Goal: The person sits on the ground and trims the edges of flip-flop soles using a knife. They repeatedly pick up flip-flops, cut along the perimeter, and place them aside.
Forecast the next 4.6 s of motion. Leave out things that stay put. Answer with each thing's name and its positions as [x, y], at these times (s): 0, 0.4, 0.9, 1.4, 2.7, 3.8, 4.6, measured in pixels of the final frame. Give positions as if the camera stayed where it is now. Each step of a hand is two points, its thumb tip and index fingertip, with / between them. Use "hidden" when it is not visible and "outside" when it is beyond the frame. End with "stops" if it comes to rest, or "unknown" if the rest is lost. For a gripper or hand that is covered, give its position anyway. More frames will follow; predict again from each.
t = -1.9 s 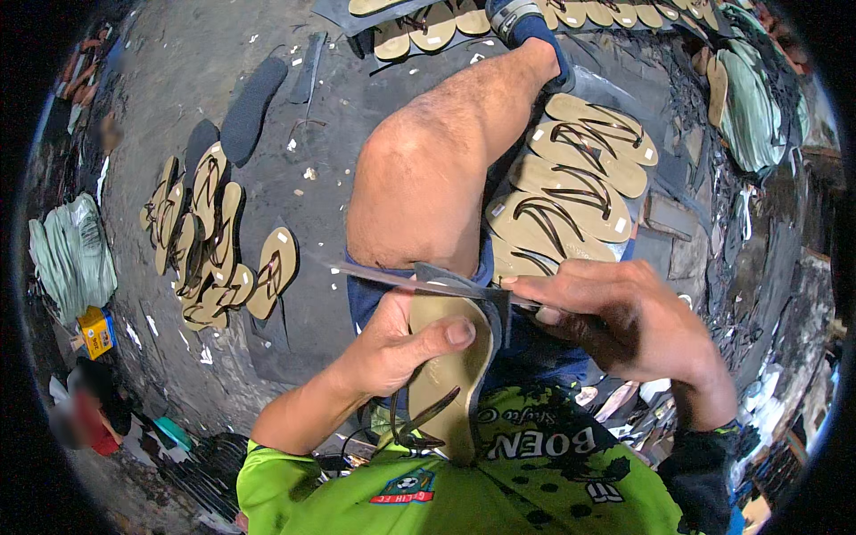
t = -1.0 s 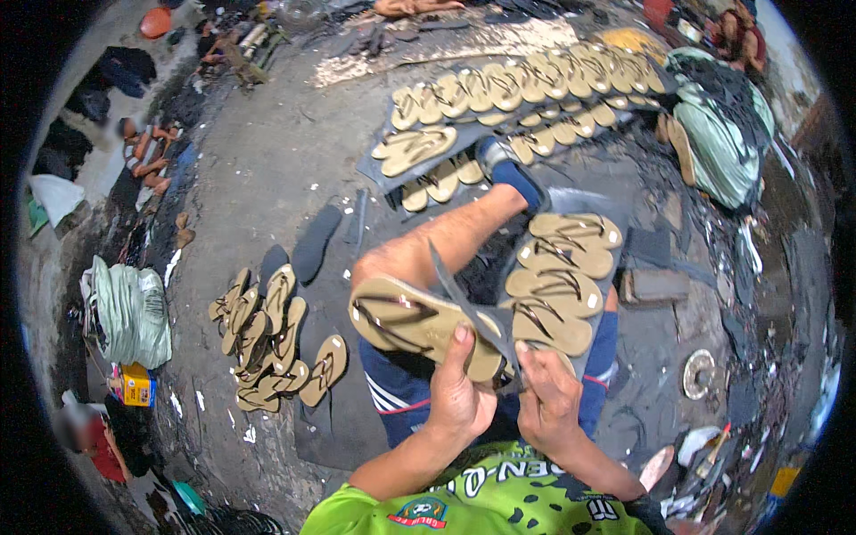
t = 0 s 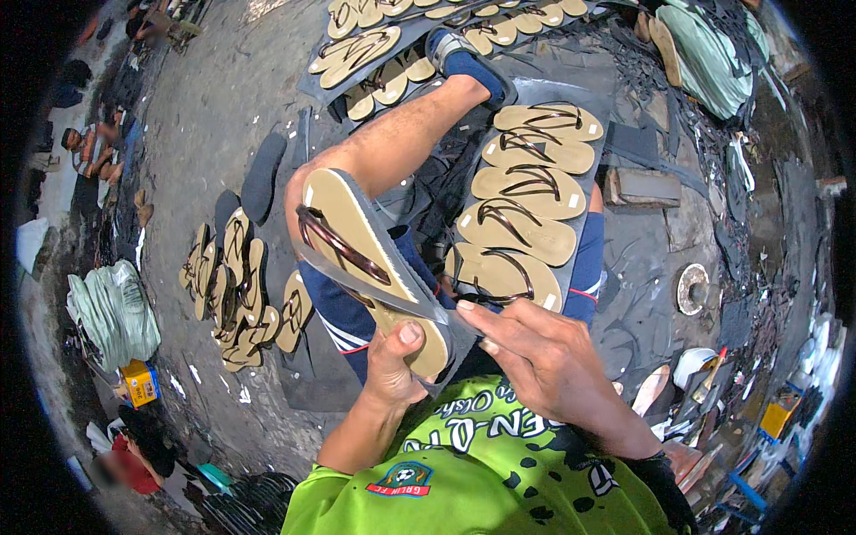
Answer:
long-bladed knife: [381, 292] [384, 244] [602, 261] [582, 227] hidden [355, 232] [461, 224]
tan flip-flop with brown straps: [374, 272] [387, 271] [189, 274] [197, 273] stops
tan flip-flop with brown straps: [502, 277] [502, 277] [502, 277] [464, 241] [393, 342] [367, 366] [424, 363]
tan flip-flop with brown straps: [515, 231] [515, 231] [515, 231] [496, 184] [453, 267] [501, 256] [501, 256]
tan flip-flop with brown straps: [528, 191] [528, 191] [528, 191] [514, 155] [501, 209] [513, 220] [513, 220]
grey rubber sheet with attached flip-flops: [538, 152] [538, 152] [538, 152] [528, 141] [525, 163] [530, 173] [530, 173]
left hand: [410, 331]/[426, 296] [431, 335]/[445, 287] [225, 271]/[259, 240] [481, 236]/[492, 225] [384, 341]/[409, 321] [389, 419]/[392, 358] [362, 327]/[386, 299]
right hand: [490, 351]/[468, 305] [464, 306]/[444, 259] [579, 285]/[587, 271] [538, 296]/[541, 305] [475, 367]/[452, 323] [363, 300]/[370, 304] [436, 331]/[441, 317]

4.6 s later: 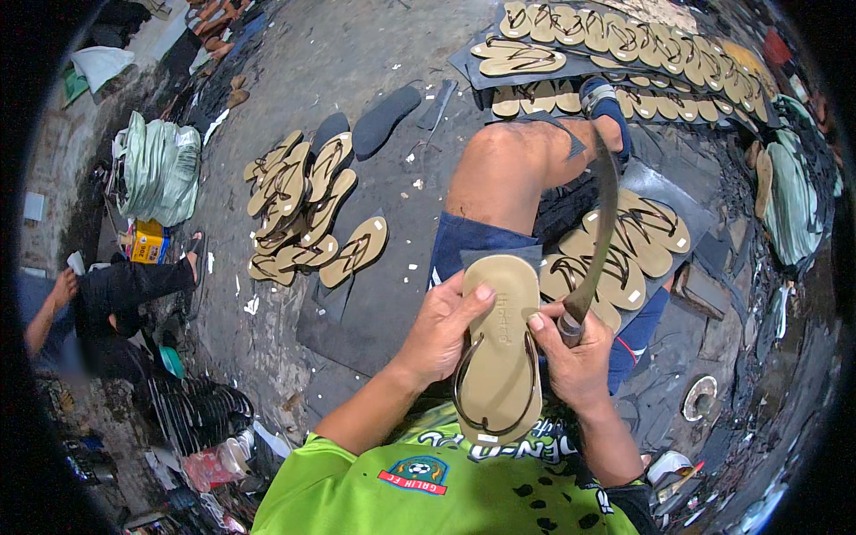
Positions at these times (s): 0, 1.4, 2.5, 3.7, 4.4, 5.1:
long-bladed knife: [601, 241] [503, 258] [573, 283] [524, 364] [601, 180] [512, 356]
tan flip-flop with brown straps: [500, 348] [498, 321] [534, 224] [491, 267] [500, 290] [479, 344]
left hand: [482, 287]/[506, 274] [526, 286]/[543, 281] [548, 236]/[573, 230] [476, 275]/[509, 289] [507, 331]/[515, 319] [467, 242]/[490, 259]
right hand: [540, 320]/[545, 311] [595, 311]/[570, 268] [598, 349]/[619, 326] [572, 411]/[573, 381] [581, 244]/[581, 217] [545, 394]/[551, 362]

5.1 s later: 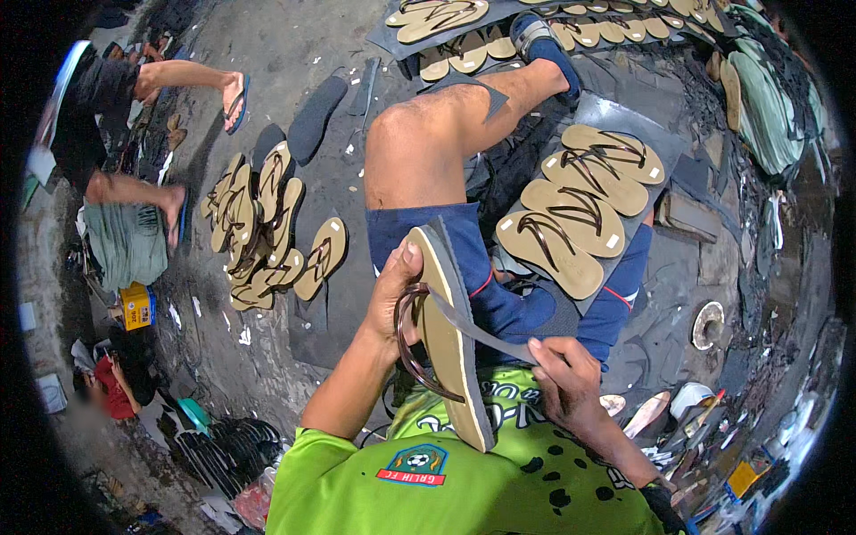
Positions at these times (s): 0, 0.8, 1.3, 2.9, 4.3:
long-bladed knife: [488, 340] [465, 222] [514, 337] [588, 256] [463, 186]
tan flip-flop with brown straps: [448, 337] [472, 329] [464, 317] [369, 186] [454, 256]
left hand: [404, 237]/[438, 246] [468, 250]/[475, 233] [450, 242]/[464, 225] [376, 215]/[386, 188] [487, 343]/[486, 288]
right hand: [533, 370]/[530, 340] [540, 295]/[539, 253] [564, 362]/[558, 331] [587, 292]/[576, 250] [534, 265]/[525, 211]

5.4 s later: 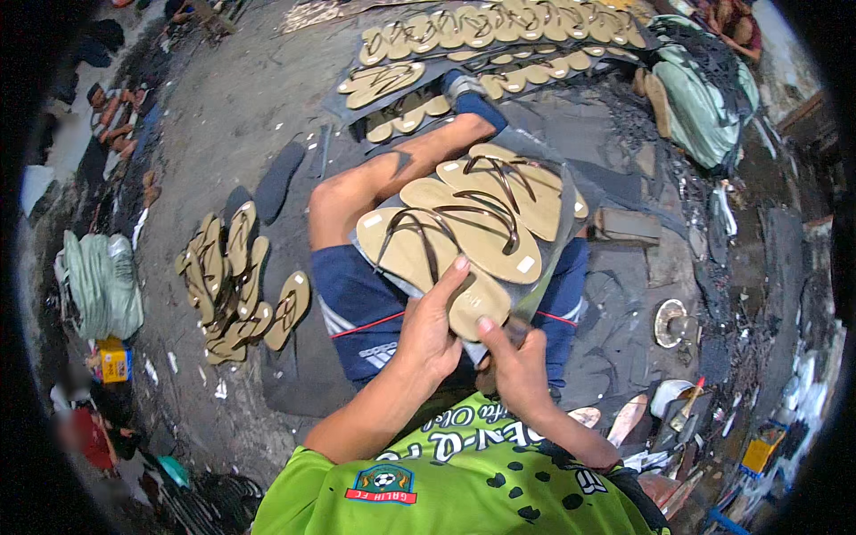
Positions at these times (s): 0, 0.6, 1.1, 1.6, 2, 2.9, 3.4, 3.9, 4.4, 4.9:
long-bladed knife: [527, 308] [473, 351] [419, 281] [375, 220] [359, 220] [459, 340] [433, 318] [371, 250] [370, 250] [511, 262]
tan flip-flop with brown straps: [431, 267] [389, 327] [388, 323] [395, 325] [396, 355] [380, 339] [390, 333] [395, 307] [414, 305] [317, 221]
tan flip-flop with brown straps: [475, 227] [442, 266] [448, 271] [464, 270] [512, 266] stops
grey rubber sheet with attached flip-flops: [506, 190] [498, 209] [500, 210] [507, 209] [523, 215] stops
left hand: [458, 263]/[470, 259] [398, 317]/[412, 310] [405, 327]/[418, 314] [427, 337]/[432, 324] [429, 382]/[433, 368] [346, 281]/[360, 274] [369, 275]/[392, 274] [402, 280]/[421, 276] [428, 304]/[438, 284] [326, 262]/[333, 242]
right hand: [481, 323]/[476, 327] [499, 403]/[495, 379] [460, 380]/[456, 353] [416, 306]/[419, 293] [398, 268]/[407, 266] [488, 372]/[473, 344] [494, 347]/[480, 312] [452, 276]/[431, 256] [456, 266]/[426, 244] [513, 288]/[505, 263]

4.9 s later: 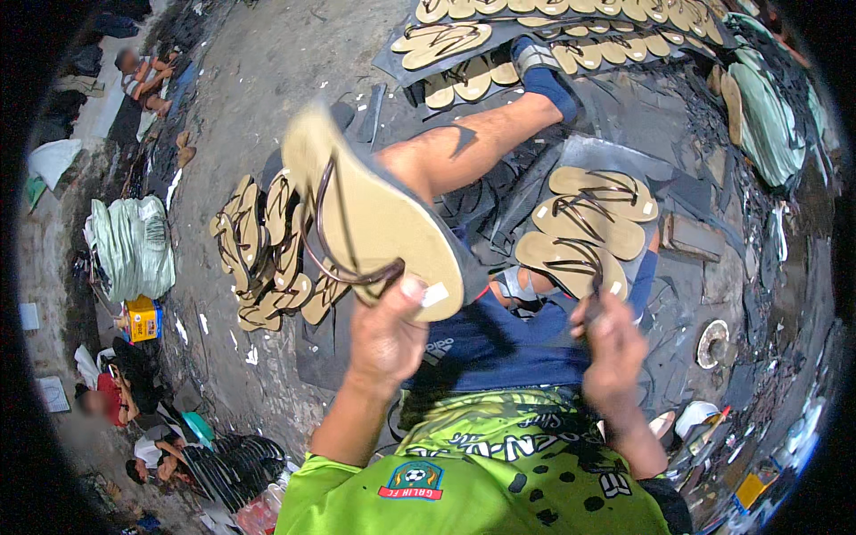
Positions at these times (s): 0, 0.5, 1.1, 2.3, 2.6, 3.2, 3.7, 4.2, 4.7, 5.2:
long-bladed knife: [595, 288] [521, 310] [498, 274] [461, 283] [459, 172] [592, 164] [470, 251] [481, 293] [448, 285] [495, 207]
tan flip-flop with brown straps: [374, 221] [438, 246] [450, 278] [446, 290] [458, 299] [475, 298] [442, 355] [463, 368] [478, 362] [476, 287]
left hand: [383, 270]/[392, 242] [447, 268]/[464, 250] [466, 323]/[482, 300] [458, 371]/[483, 357] [477, 382]/[496, 370] [507, 401]/[500, 359] [412, 277]/[439, 277] [459, 287]/[481, 280] [499, 312]/[510, 302] [430, 216]/[432, 191]
right hand: [594, 318]/[588, 286] [560, 358]/[571, 325] [559, 347]/[554, 305] [528, 330]/[523, 292] [511, 246]/[509, 206] [525, 272]/[527, 271] [508, 339]/[517, 295] [553, 341]/[544, 303] [560, 312]/[522, 275] [589, 277]/[544, 223]

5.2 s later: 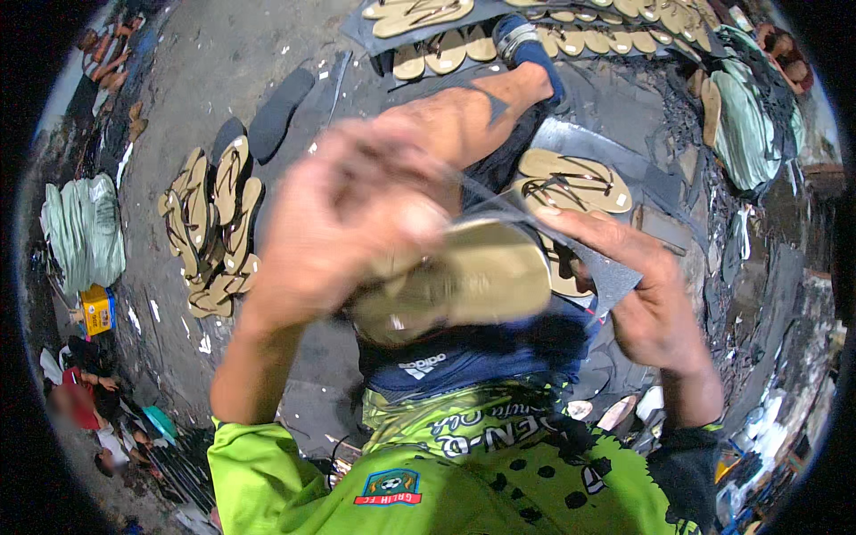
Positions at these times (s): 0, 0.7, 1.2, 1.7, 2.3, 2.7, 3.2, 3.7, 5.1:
long-bladed knife: [481, 194] [522, 301] [491, 284] [424, 301] [612, 258] [627, 285] [517, 345] hidden [491, 301]
tan flip-flop with brown straps: [448, 278] [416, 227] [409, 246] [395, 253] [178, 229] stops
tan flip-flop with brown straps: [562, 265] [562, 265] [562, 265] [562, 265] [545, 255] [502, 265] [422, 336] [431, 340] [402, 363]
grey rubber sheet with attached flip-flops: [578, 185] [578, 185] [578, 185] [578, 185] [569, 202] [559, 201] [518, 234] [530, 242] [549, 278]
left hand: [411, 205]/[409, 171] [474, 263]/[492, 246] [448, 293]/[473, 278] [433, 325]/[445, 288] [400, 286]/[422, 271] [516, 269]/[524, 259] [423, 334]/[449, 323] [437, 348]/[451, 321] [320, 323]/[355, 272]
right hand: [580, 278]/[539, 219] [555, 348]/[573, 325] [545, 367]/[550, 324] [517, 358]/[508, 313] [590, 283]/[588, 292] [573, 336]/[561, 332] [526, 402]/[530, 382] [498, 366]/[496, 321] [464, 411]/[463, 348]

